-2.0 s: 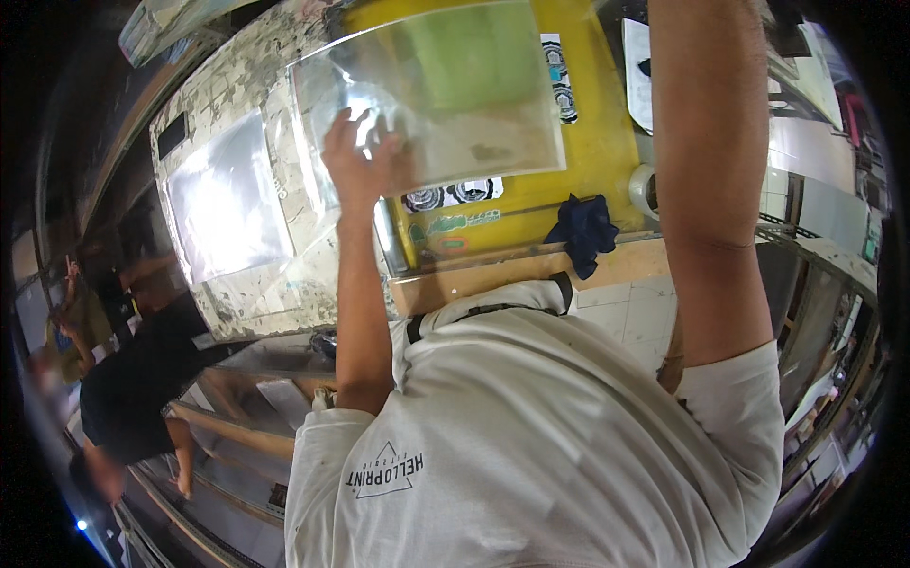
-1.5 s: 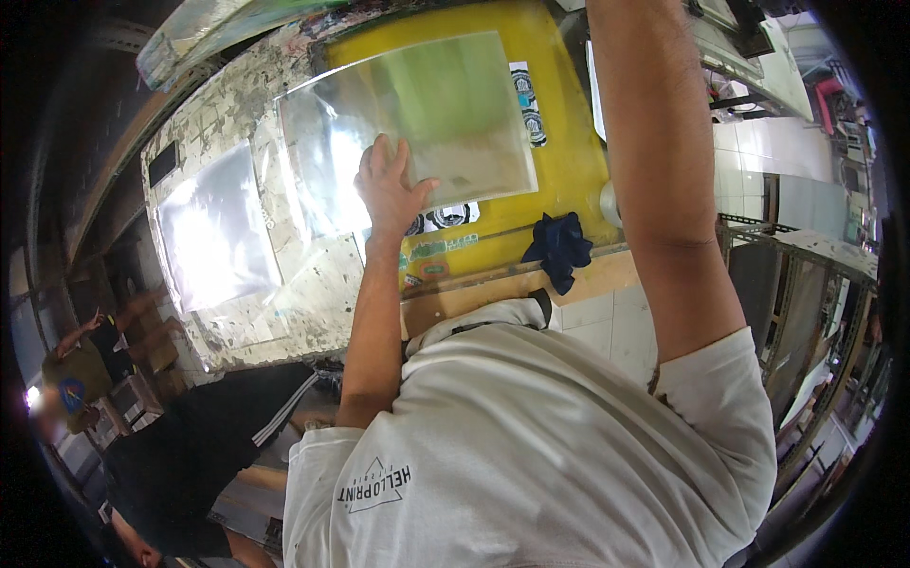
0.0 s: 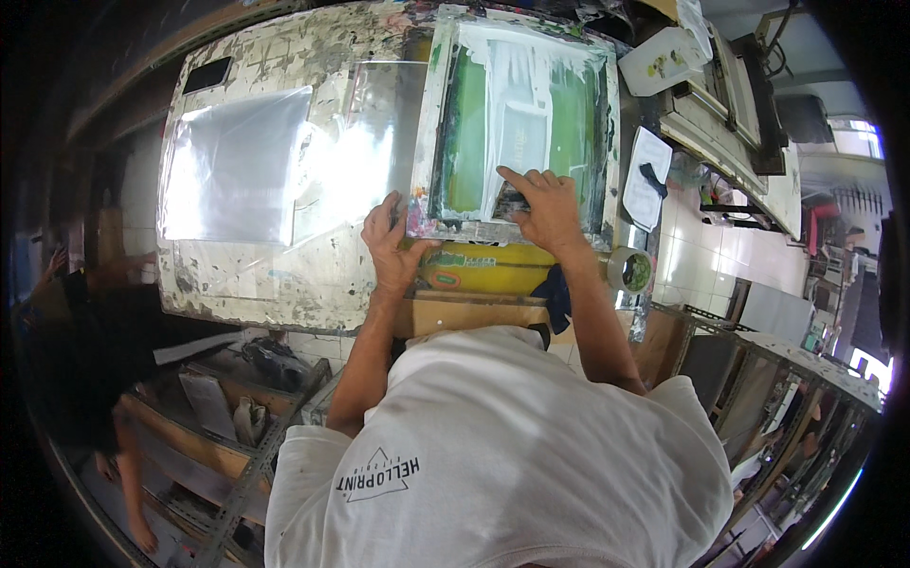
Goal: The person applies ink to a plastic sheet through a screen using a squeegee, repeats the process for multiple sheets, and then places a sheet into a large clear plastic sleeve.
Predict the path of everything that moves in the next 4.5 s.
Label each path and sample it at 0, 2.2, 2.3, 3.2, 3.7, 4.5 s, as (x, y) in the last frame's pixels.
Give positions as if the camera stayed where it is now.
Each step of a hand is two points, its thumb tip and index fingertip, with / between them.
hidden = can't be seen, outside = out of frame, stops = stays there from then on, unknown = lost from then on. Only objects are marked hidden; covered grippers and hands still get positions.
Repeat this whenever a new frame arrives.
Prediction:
wooden screen printing frame: (518, 131) (572, 35) (577, 36) (515, 14) (474, 5) (565, 4)
small squeegee: (515, 203) (628, 9) (632, 14) hidden hidden hidden
clear plastic sheet: (391, 135) (466, 148) (462, 146) (258, 219) (292, 215) (292, 215)
left hand: (437, 242)/(410, 205) (361, 161)/(354, 159) (330, 157)/(332, 157) (190, 284)/(184, 306) (455, 145)/(451, 119) (474, 84)/(472, 69)
right hand: (516, 210)/(505, 170) (608, 7)/outside (604, 2)/outside unknown

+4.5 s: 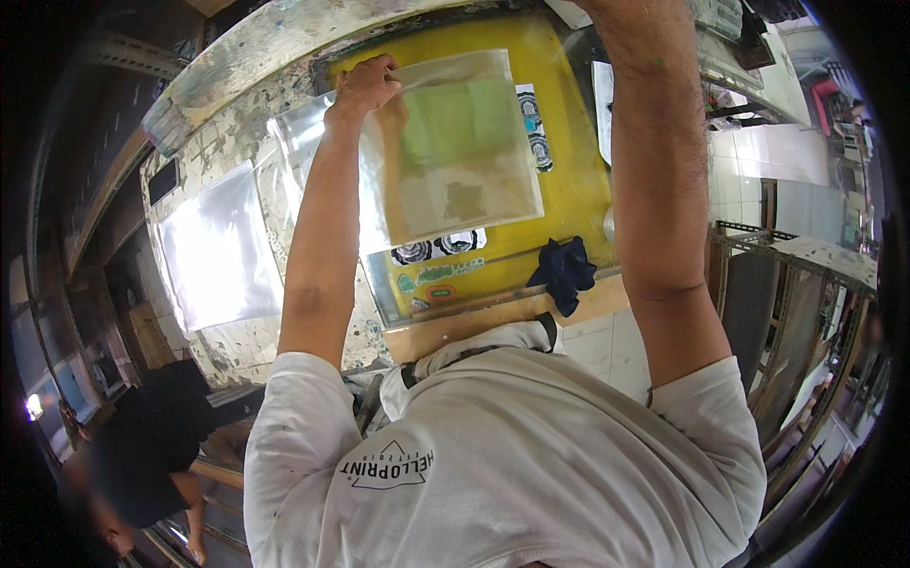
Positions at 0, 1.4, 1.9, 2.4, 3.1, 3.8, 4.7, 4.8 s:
wooden screen printing frame: (320, 26) (292, 40) (225, 80) (345, 43) (453, 121) (451, 115) (400, 41) (392, 22)
small squeegee: hidden hidden hidden hidden (469, 199) (448, 72) outside outside
left hand: (399, 86)/(392, 71) (393, 95)/(385, 76) (449, 164)/(423, 110) (450, 174)/(417, 116) (424, 259)/(376, 233) (426, 259)/(380, 237) (344, 247)/(322, 249) (348, 245)/(332, 245)
right hand: outside outside outside outside (478, 208)/(447, 178) (462, 72)/(436, 56) outside outside

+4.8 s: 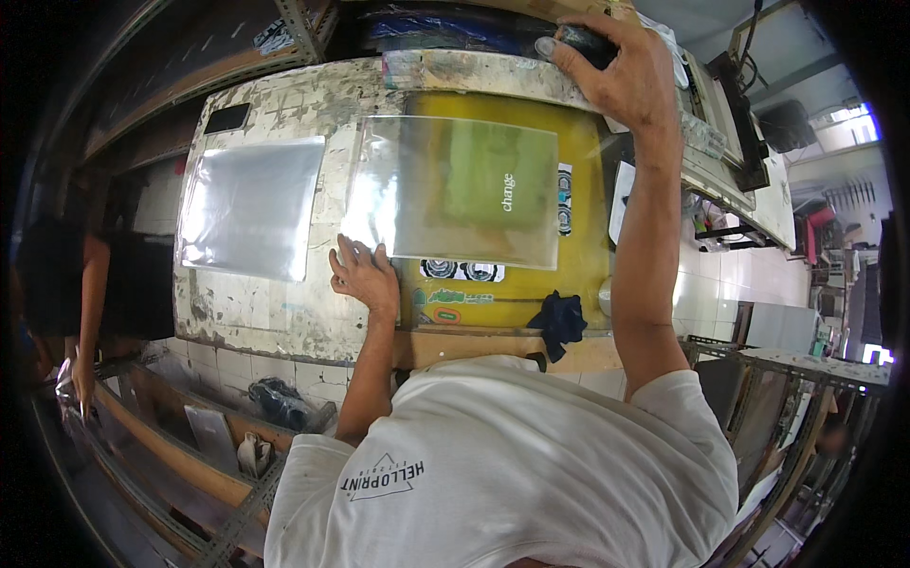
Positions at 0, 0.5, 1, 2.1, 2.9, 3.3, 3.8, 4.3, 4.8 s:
wooden screen printing frame: (540, 78) (533, 73) (532, 73) (521, 139) (507, 170) (509, 167) (517, 157) (543, 88) (533, 61)
small squeegee: (580, 44) (578, 35) (575, 37) (558, 142) (504, 183) (514, 129) (525, 227) (580, 49) (581, 34)
clear plastic sheet: (455, 190) (456, 188) (406, 186) (296, 205) stops
left hand: (377, 248)/(361, 242) (376, 237)/(368, 225) (293, 221)/(277, 210) (407, 212)/(347, 162) (442, 284)/(410, 248) (444, 283)/(409, 246) (439, 262)/(400, 229) (394, 230)/(371, 217) (384, 252)/(375, 243)
right hand: (553, 45)/(576, 16) (550, 40)/(572, 23) (554, 36)/(573, 18) (535, 146)/(547, 113) (511, 195)/(499, 161) (519, 137)/(512, 116) (525, 240)/(519, 206) (555, 58)/(571, 35) (555, 29)/(576, 17)

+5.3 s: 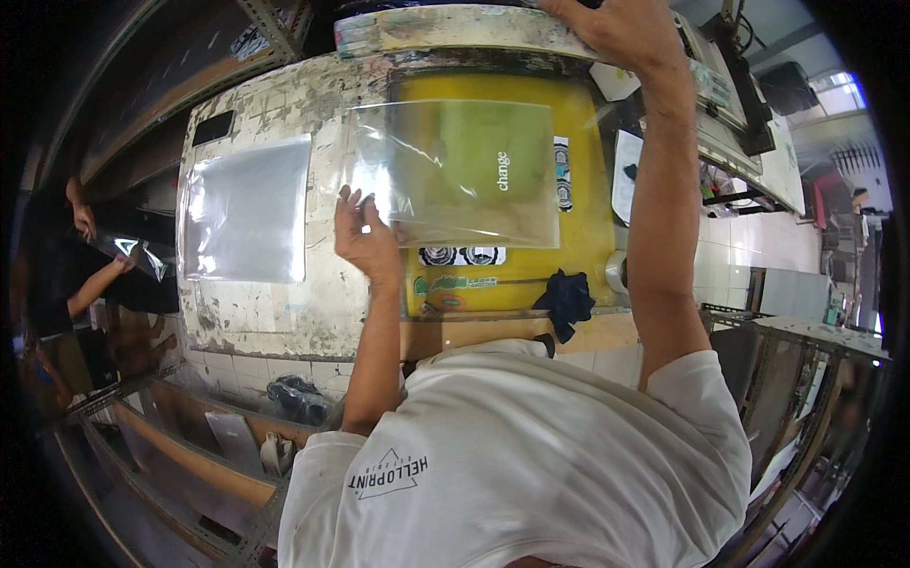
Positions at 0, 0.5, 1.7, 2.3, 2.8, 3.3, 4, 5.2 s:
wooden screen printing frame: (505, 28) (509, 30) (509, 125) (505, 150) (502, 148) (506, 136) (527, 24) (521, 21)
small squeegee: hidden hidden (529, 178) (504, 180) (500, 104) (518, 216) outside outside
clear plastic sheet: (446, 173) (353, 206) (346, 228) (346, 228) (346, 228) (346, 228) (346, 228) hidden
clear plastic sheet: hidden (378, 168) (378, 168) (378, 168) (378, 168) (378, 168) (378, 168) (395, 176)
left hand: (369, 201)/(356, 189) (255, 258)/(239, 259) (453, 236)/(397, 190) (445, 268)/(412, 237) (448, 267)/(410, 236) (441, 254)/(402, 223) (388, 236)/(363, 235) (289, 220)/(290, 220)
right hand: outside outside (542, 182)/(529, 151) (511, 192)/(496, 159) (510, 112)/(496, 91) (522, 230)/(508, 193) outside outside

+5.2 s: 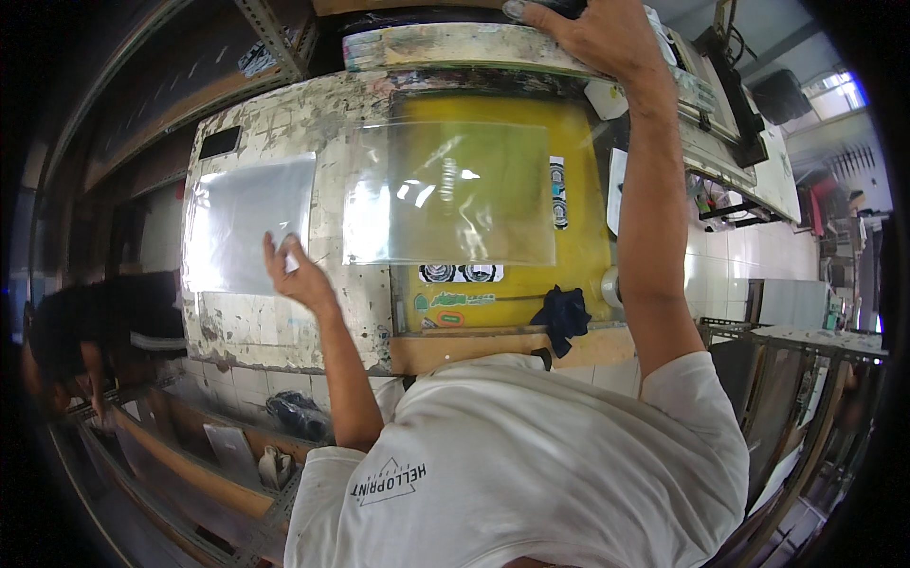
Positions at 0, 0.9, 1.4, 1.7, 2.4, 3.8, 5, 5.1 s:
wooden screen printing frame: (512, 47) (500, 60) (506, 115) (504, 157) (500, 169) (510, 76) stops
small squeegee: (549, 9) (550, 60) (550, 86) (516, 201) (503, 166) (553, 34) (543, 40) (547, 40)
clear plastic sheet: (395, 196) (308, 240) (308, 240) (308, 240) (308, 240) (308, 240) hidden hidden
clear plastic sheet: (458, 195) (458, 195) (458, 195) (458, 195) (458, 195) (458, 195) (313, 236) (297, 245)
left hand: (292, 237)/(294, 237) (220, 304)/(208, 325) (425, 207)/(385, 171) (450, 262)/(412, 231) (449, 287)/(412, 251) (383, 254)/(364, 250) (232, 301)/(231, 303) (225, 308)/(225, 315)
right hand: (519, 9)/outside (508, 16)/(533, 3) (524, 97)/(533, 62) (518, 206)/(509, 178) (509, 178)/(497, 147) (525, 42)/(540, 17) stops

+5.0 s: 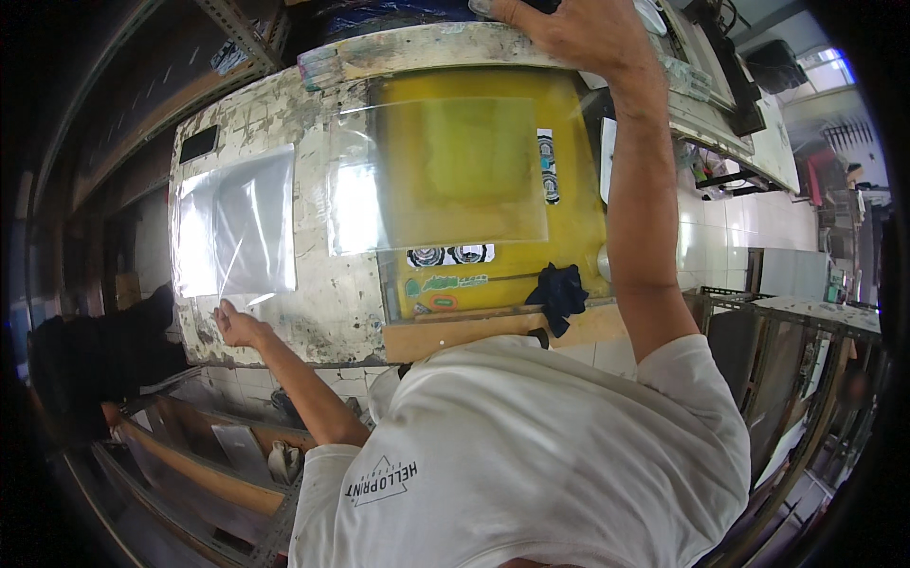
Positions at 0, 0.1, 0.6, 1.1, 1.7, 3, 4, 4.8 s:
clear plastic sheet: (299, 227) (284, 238) (306, 244) stops
left hand: (224, 301)/(223, 304) (218, 309)/(219, 316) (389, 225)/(381, 207) (433, 236)/(429, 227) (433, 233)/(430, 225) (436, 230)/(422, 193) (441, 235)/(427, 198) (444, 229)/(430, 197)

